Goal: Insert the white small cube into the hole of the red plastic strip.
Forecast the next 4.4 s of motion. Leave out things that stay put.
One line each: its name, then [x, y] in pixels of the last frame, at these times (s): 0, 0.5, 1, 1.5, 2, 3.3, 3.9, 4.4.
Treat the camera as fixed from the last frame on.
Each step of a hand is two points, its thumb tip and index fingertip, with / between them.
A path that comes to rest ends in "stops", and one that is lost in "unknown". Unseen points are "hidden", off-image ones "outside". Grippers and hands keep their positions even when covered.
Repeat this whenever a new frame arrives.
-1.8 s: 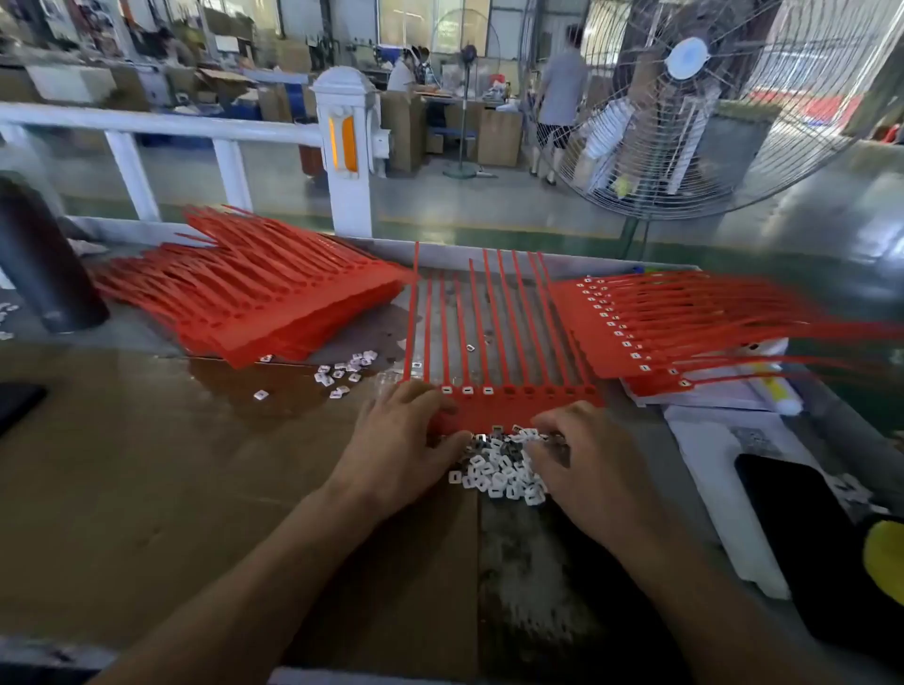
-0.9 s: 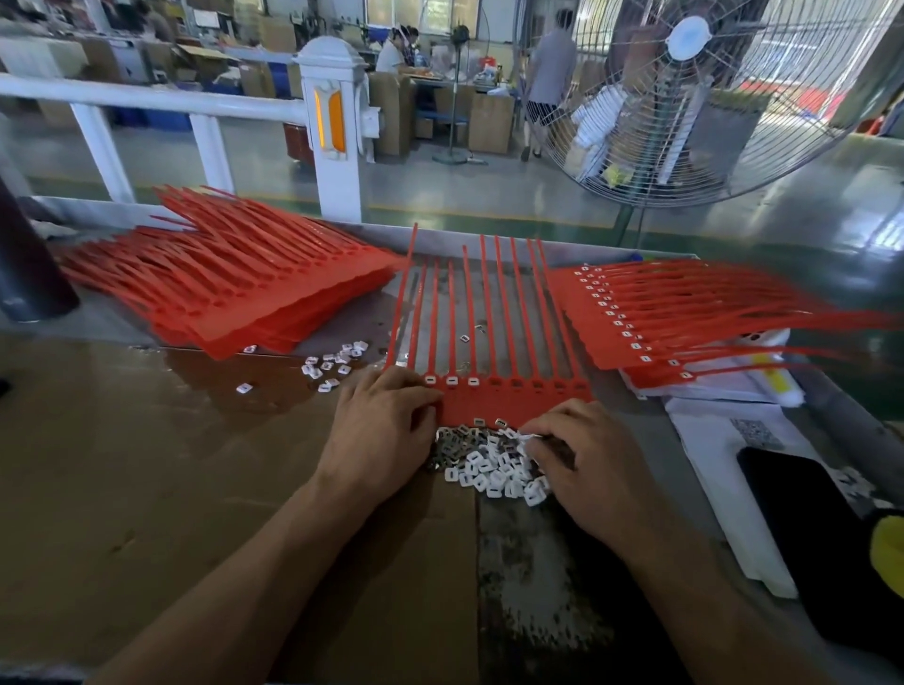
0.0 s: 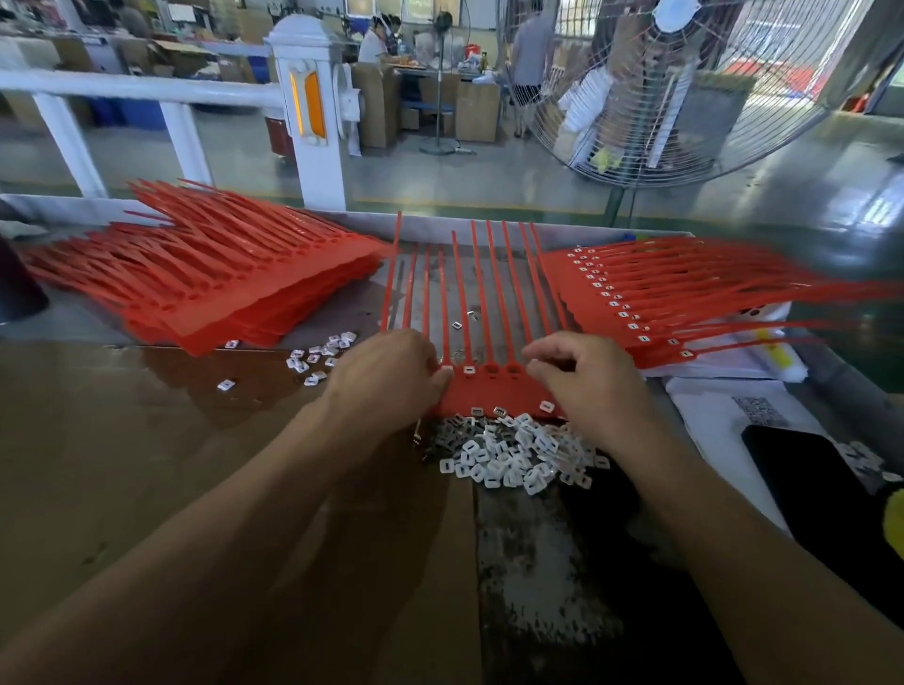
small white cube insert: hidden [493, 337] [488, 337] [488, 336] [494, 369] stops
small white cube insert: hidden hidden hidden hidden hidden hidden [521, 418] [523, 371]
left hand: [450, 361]/[430, 375] [479, 344]/[479, 341] [485, 329]/[484, 347] [477, 325]/[483, 349] [446, 347]/[447, 345] [448, 359]/[446, 352] stops
right hand: [529, 361]/[519, 351] [500, 322]/[492, 328] [497, 329]/[491, 325] [487, 339]/[488, 331] [489, 364]/[492, 360] [529, 380]/[509, 367] [522, 420]/[523, 413] [524, 381]/[525, 371]

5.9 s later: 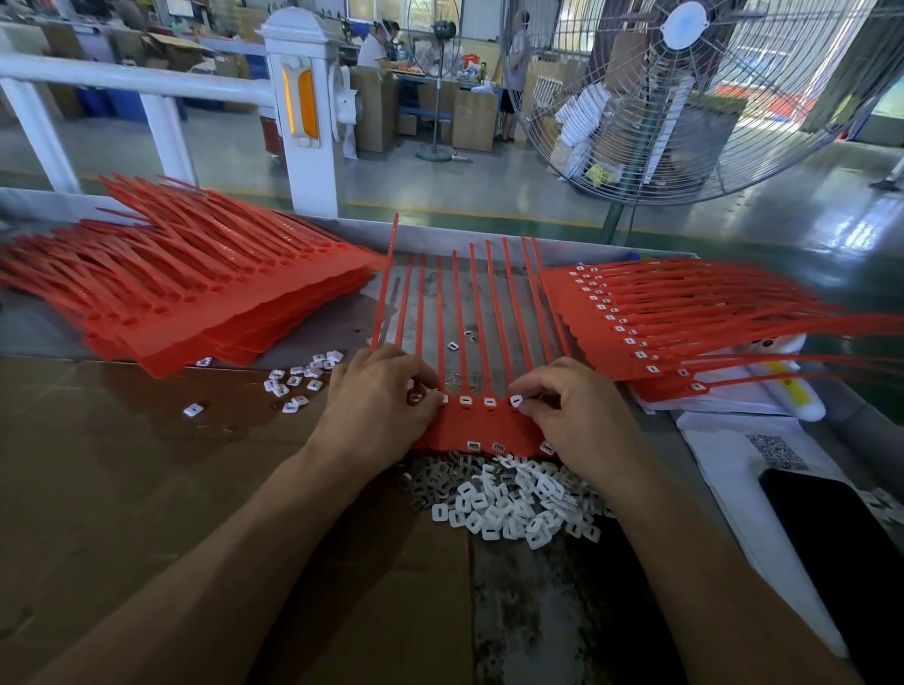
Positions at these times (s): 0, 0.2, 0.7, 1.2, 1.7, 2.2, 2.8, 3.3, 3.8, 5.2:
small white cube insert: [547, 448] [547, 448] [547, 448] [547, 448] [547, 448] [547, 448] [547, 448] [547, 448] [547, 448] [533, 390]
right hand: [520, 400]/[507, 386] [519, 399]/[508, 388] [514, 395]/[505, 388] [526, 404]/[505, 387] [508, 397]/[503, 392] [506, 383]/[506, 383] [511, 384]/[508, 385] [517, 390]/[499, 386] [532, 414]/[517, 410] [536, 381]/[528, 382]

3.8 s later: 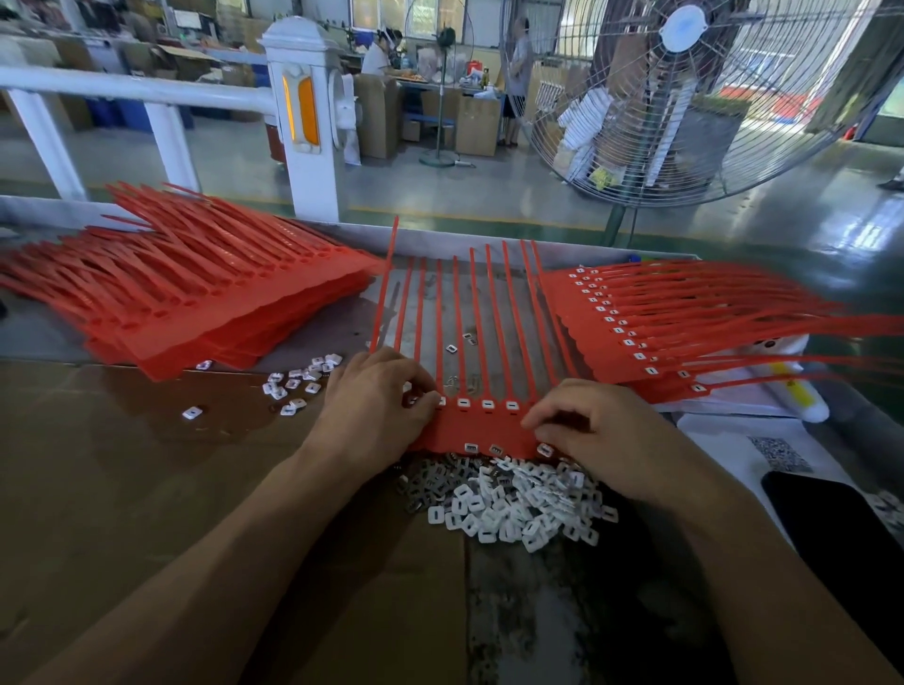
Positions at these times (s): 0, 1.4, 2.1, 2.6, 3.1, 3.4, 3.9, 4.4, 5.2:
small white cube insert: [545, 451] [538, 405] stops
small white cube insert: hidden hidden hidden hidden hidden hidden hidden [535, 469] [563, 400]
right hand: [537, 431]/[521, 426] [540, 397]/[532, 397] [560, 400]/[538, 391] [555, 409]/[534, 395] [549, 407]/[530, 394] [547, 408]/[527, 403] [553, 420]/[536, 412] [535, 474]/[532, 464] [563, 404]/[557, 393]

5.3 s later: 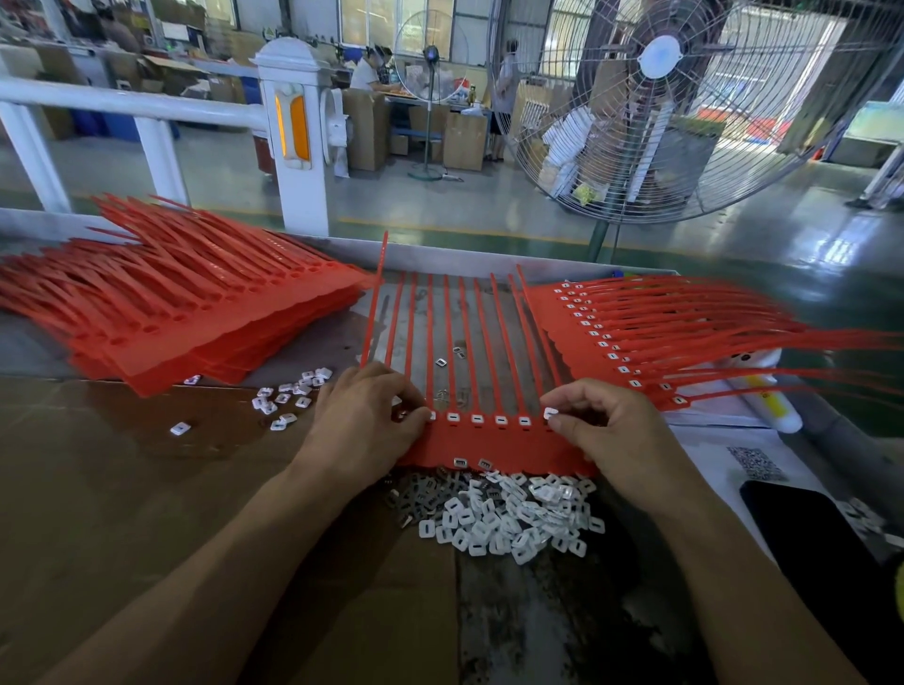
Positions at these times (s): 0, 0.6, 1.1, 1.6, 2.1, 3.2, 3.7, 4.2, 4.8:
right hand: [550, 418]/[543, 405] [550, 417]/[545, 415] [550, 423]/[546, 422] [547, 423]/[547, 419] [554, 426]/[537, 417] [554, 445]/[542, 435] [527, 506]/[522, 484] [545, 430]/[548, 430] [576, 395]/[565, 388]

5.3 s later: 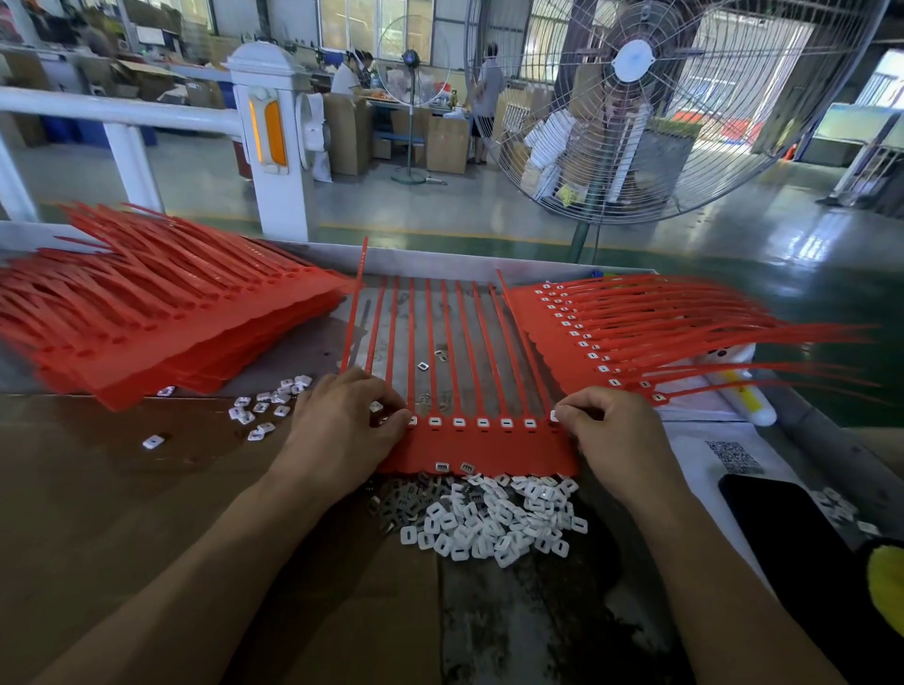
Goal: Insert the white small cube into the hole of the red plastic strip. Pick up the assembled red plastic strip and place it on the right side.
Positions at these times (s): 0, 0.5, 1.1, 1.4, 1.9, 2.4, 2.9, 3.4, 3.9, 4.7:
red plastic seal strip: [445, 417] [443, 417] [444, 416] [444, 418] [437, 416] [446, 407] [462, 393] [475, 380] [469, 349] [507, 319]
small white cube insert: [459, 422] [459, 422] [459, 422] [459, 422] [450, 422] [459, 414] [475, 400] [468, 390] [476, 361] [511, 336]
small white cube insert: [483, 422] [483, 422] [483, 422] [483, 422] [474, 423] [483, 409] [498, 393] [491, 387] [500, 364] [534, 346]
small white cube insert: [506, 422] [506, 422] [506, 422] [506, 422] [499, 420] [507, 404] [522, 385] [515, 384] [527, 369] [557, 355]
small white cube insert: [530, 422] [530, 422] [530, 422] [530, 422] [523, 417] [530, 395] [547, 378] [540, 381] [554, 373] [583, 363]
small white cube insert: [555, 415] [551, 422] [551, 423] hidden hidden hidden hidden [568, 376] [580, 377] [609, 372]
left hand: [410, 405]/[407, 407] [409, 406]/[407, 406] [409, 405]/[406, 404] [404, 401]/[402, 403] [353, 388]/[331, 390] [357, 383]/[337, 349] [378, 373]/[369, 332] [378, 357]/[373, 332] [368, 346]/[359, 320] [368, 363]/[376, 330]
right hand: [560, 407]/[552, 413] [557, 411]/[549, 410] [552, 408]/[554, 412] [547, 406]/[555, 417] [537, 400]/[550, 405] [544, 381]/[552, 378] [567, 366]/[572, 360] [546, 378]/[550, 362] [547, 376]/[545, 359] [574, 367]/[575, 349]

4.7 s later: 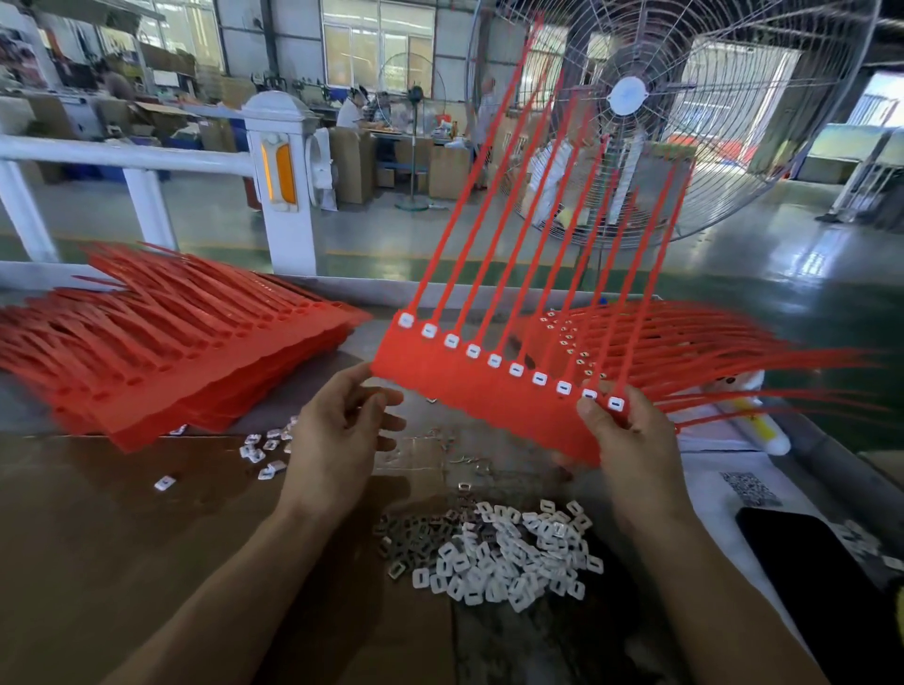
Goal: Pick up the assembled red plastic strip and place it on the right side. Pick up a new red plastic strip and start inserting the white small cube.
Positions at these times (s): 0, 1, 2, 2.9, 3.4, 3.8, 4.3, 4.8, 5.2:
red plastic seal strip: [513, 352] [605, 350] [595, 353] stops
red plastic seal strip: hidden [213, 347] [213, 347] [204, 348] [211, 342] [376, 332] [458, 387] [460, 390] [458, 419]
small white cube insert: [517, 369] [593, 350] [581, 356] [574, 351] [574, 351] [574, 351] hidden hidden hidden
small white cube insert: [540, 379] [610, 357] [589, 366] [582, 361] [582, 361] [582, 361] hidden hidden hidden
small white cube insert: [564, 387] [627, 365] [599, 379] [591, 372] [591, 372] [591, 372] hidden hidden hidden
small white cube insert: [589, 395] [647, 374] [610, 392] [601, 384] [601, 384] [601, 384] hidden hidden hidden
small white cube insert: [616, 404] [667, 385] [622, 404] hidden hidden [621, 405] hidden hidden hidden
left hand: [376, 398]/[384, 365] [399, 405]/[406, 379] [326, 371]/[332, 354] [248, 351]/[273, 351] [281, 345]/[321, 344] [397, 376]/[428, 387] [371, 388]/[384, 390] [348, 411]/[350, 382] [327, 415]/[333, 415]
right hand: [580, 397]/[580, 380] [641, 376]/[652, 363] [635, 388]/[669, 381] [590, 404]/[576, 399] [586, 404]/[571, 397] [554, 382]/[513, 400] [566, 405]/[569, 391] [567, 405]/[572, 390] [566, 421]/[571, 408]

